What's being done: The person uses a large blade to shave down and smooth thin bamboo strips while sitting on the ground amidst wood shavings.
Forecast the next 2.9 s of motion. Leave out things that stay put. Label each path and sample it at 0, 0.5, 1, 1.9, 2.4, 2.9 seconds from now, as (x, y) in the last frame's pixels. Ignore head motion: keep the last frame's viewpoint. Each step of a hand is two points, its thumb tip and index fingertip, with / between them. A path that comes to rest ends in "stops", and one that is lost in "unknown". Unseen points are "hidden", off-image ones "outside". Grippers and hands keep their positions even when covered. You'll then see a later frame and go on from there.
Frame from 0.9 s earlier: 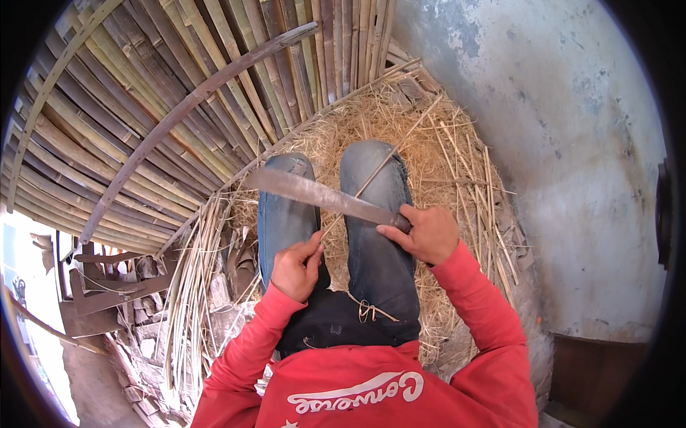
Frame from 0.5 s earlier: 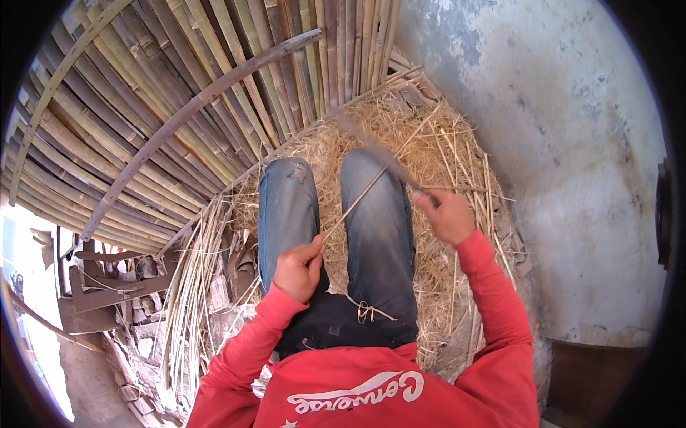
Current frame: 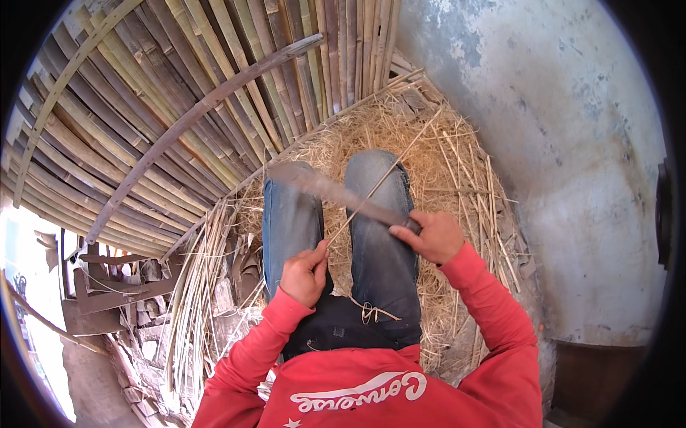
large machete blade: (348, 198) (437, 139) (354, 174) (450, 152) (422, 159) (444, 158)
thin bamboo strip: (379, 182) (368, 188) (354, 198) (343, 201) (367, 185) (384, 185)
left hand: (324, 258)/(326, 244) (307, 264)/(308, 252) (295, 273)/(294, 253) (239, 277)/(239, 271) (271, 265)/(270, 260) (288, 257)/(287, 251)
right hand: (404, 219)/(421, 219) (443, 171)/(447, 192) (395, 212)/(418, 218) (457, 170)/(454, 178) (426, 183)/(423, 192) (443, 184)/(439, 197)

